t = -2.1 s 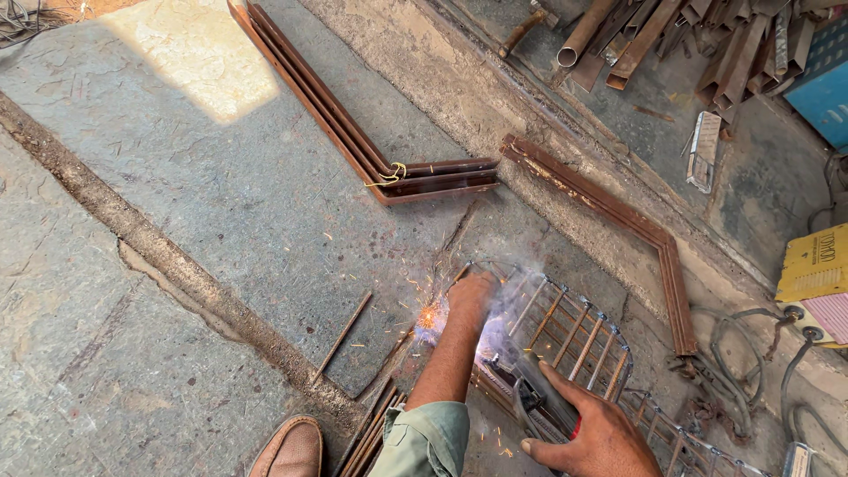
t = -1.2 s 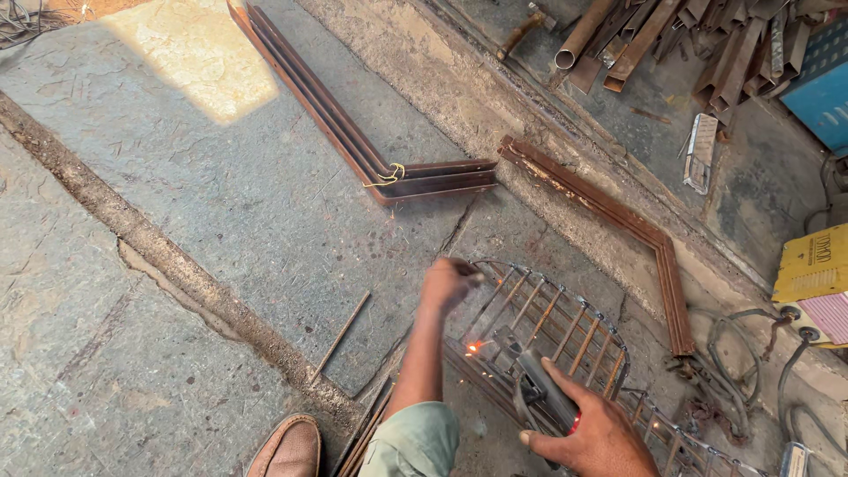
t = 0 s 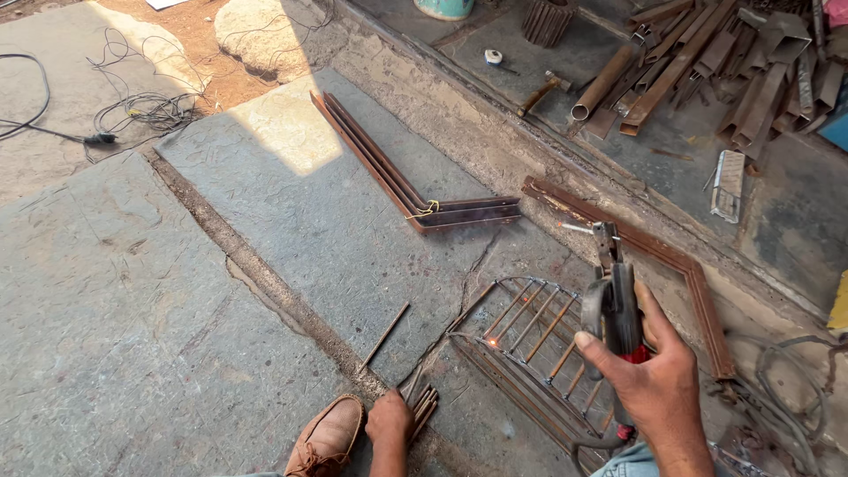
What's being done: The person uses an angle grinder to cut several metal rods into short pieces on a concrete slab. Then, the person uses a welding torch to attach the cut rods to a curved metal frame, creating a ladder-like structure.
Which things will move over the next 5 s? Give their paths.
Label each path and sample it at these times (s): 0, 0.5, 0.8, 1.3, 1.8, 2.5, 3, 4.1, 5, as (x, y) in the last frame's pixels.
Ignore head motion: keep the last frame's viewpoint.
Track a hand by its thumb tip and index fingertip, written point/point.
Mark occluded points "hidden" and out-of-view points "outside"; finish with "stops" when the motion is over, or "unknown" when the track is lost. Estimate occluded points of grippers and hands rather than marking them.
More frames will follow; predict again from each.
black welding electrode holder with red band: (619, 305) (540, 272) (463, 222) (618, 297) (605, 267) (560, 271) (539, 274) (528, 281) (524, 281)
short metal rod: (412, 386) (456, 283) (464, 283) (497, 310) (504, 314) (503, 312) (500, 308) (499, 310) (498, 316)
left hand: (396, 402)/(395, 400) (454, 311)/(446, 298) (466, 299)/(462, 289) (489, 323)/(495, 312) (493, 329)/(501, 318) (491, 325)/(498, 314) (488, 318)/(496, 310) (486, 320)/(495, 313) (487, 327)/(497, 314)
right hand: (583, 337)/(635, 282) (616, 260)/(533, 237) (516, 202)/(461, 202) (631, 268)/(626, 280) (591, 256)/(632, 244) (528, 300)/(579, 264) (518, 312)/(550, 265) (511, 321)/(535, 271) (511, 323)/(533, 273)

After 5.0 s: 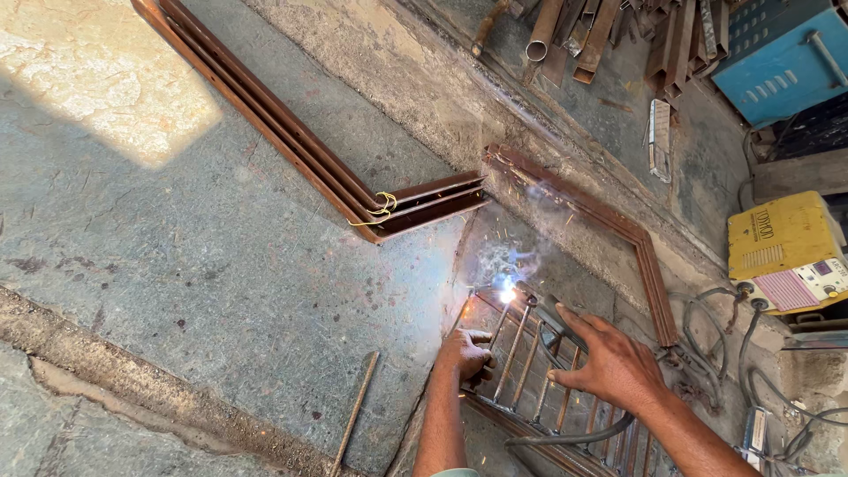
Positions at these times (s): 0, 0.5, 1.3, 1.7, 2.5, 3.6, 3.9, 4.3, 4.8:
black welding electrode holder with red band: (556, 322) (556, 321) (574, 300) (613, 305) (609, 330) (533, 401) stops
left hand: (489, 357)/(492, 333) (487, 355)/(493, 334) (488, 354)/(486, 354) (476, 384)/(471, 366) (473, 386)/(468, 371) (480, 302)/(477, 319) (482, 303)/(476, 319) (485, 298)/(469, 313) (485, 296)/(470, 316)
right hand: (555, 385)/(563, 307) (557, 382)/(562, 304) (557, 360)/(579, 278) (584, 361)/(616, 282) (588, 388)/(613, 309) (563, 472)/(527, 373) (560, 476)/(527, 375) (562, 475)/(529, 378) (569, 470)/(535, 373)

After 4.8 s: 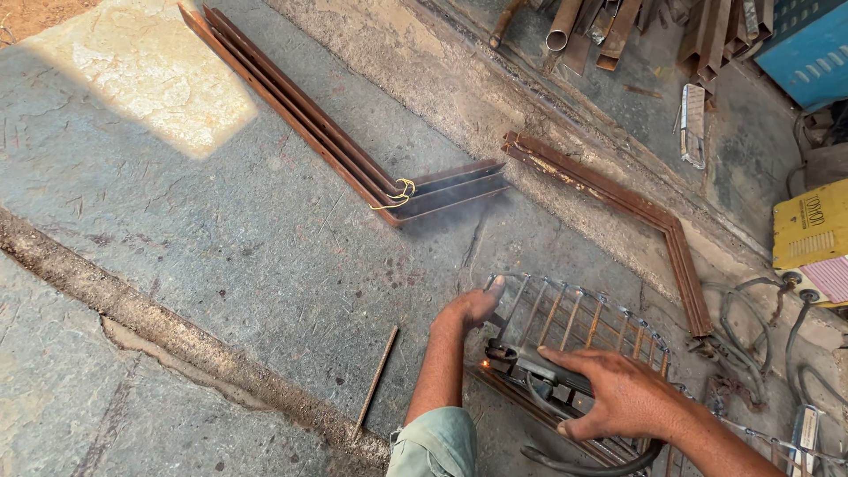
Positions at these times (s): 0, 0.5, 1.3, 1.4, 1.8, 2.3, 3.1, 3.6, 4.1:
right hand: (573, 433)/(545, 347) (565, 436)/(540, 349) (562, 421)/(549, 337) (566, 426)/(544, 340) (572, 432)/(542, 348) stops

